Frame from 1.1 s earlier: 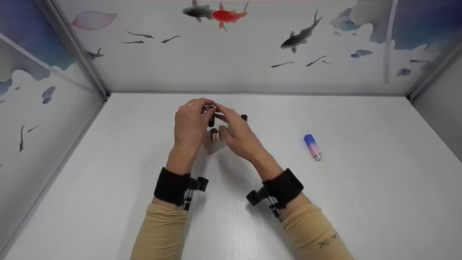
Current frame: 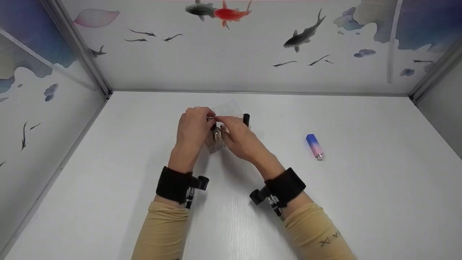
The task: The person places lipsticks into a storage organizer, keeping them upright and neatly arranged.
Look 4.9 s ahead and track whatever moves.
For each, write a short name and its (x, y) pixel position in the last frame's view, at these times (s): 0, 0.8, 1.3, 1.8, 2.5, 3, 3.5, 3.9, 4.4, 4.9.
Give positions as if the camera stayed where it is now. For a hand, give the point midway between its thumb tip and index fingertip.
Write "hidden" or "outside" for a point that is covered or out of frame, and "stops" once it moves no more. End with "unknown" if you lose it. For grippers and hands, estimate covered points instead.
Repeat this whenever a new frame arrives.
blue and pink gradient lipstick: (315, 147) (315, 147) (315, 147) (315, 147) (315, 147) (316, 146) (312, 146) (311, 151) (304, 143) (294, 126)
left hand: (219, 119) (218, 123) (220, 121) (234, 120) (275, 145) (296, 158) (305, 157) (304, 156) (307, 143) (299, 127)
right hand: (222, 125) (223, 129) (225, 129) (249, 125) (313, 136) (316, 147) (317, 150) (315, 152) (309, 143) (303, 124)

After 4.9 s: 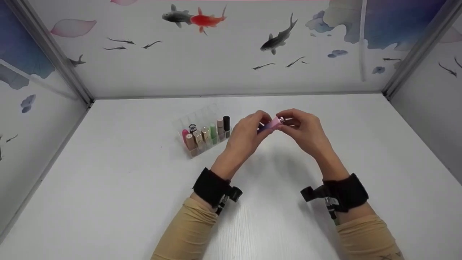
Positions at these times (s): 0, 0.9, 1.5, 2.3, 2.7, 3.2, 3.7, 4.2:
blue and pink gradient lipstick: (271, 125) (235, 113) (209, 111) (201, 116) (201, 121) (200, 123) (202, 126) (203, 127)
left hand: (275, 127) (243, 107) (216, 106) (206, 109) (206, 115) (205, 117) (207, 121) (206, 123)
right hand: (279, 123) (246, 109) (221, 114) (212, 121) (214, 125) (214, 127) (214, 130) (214, 132)

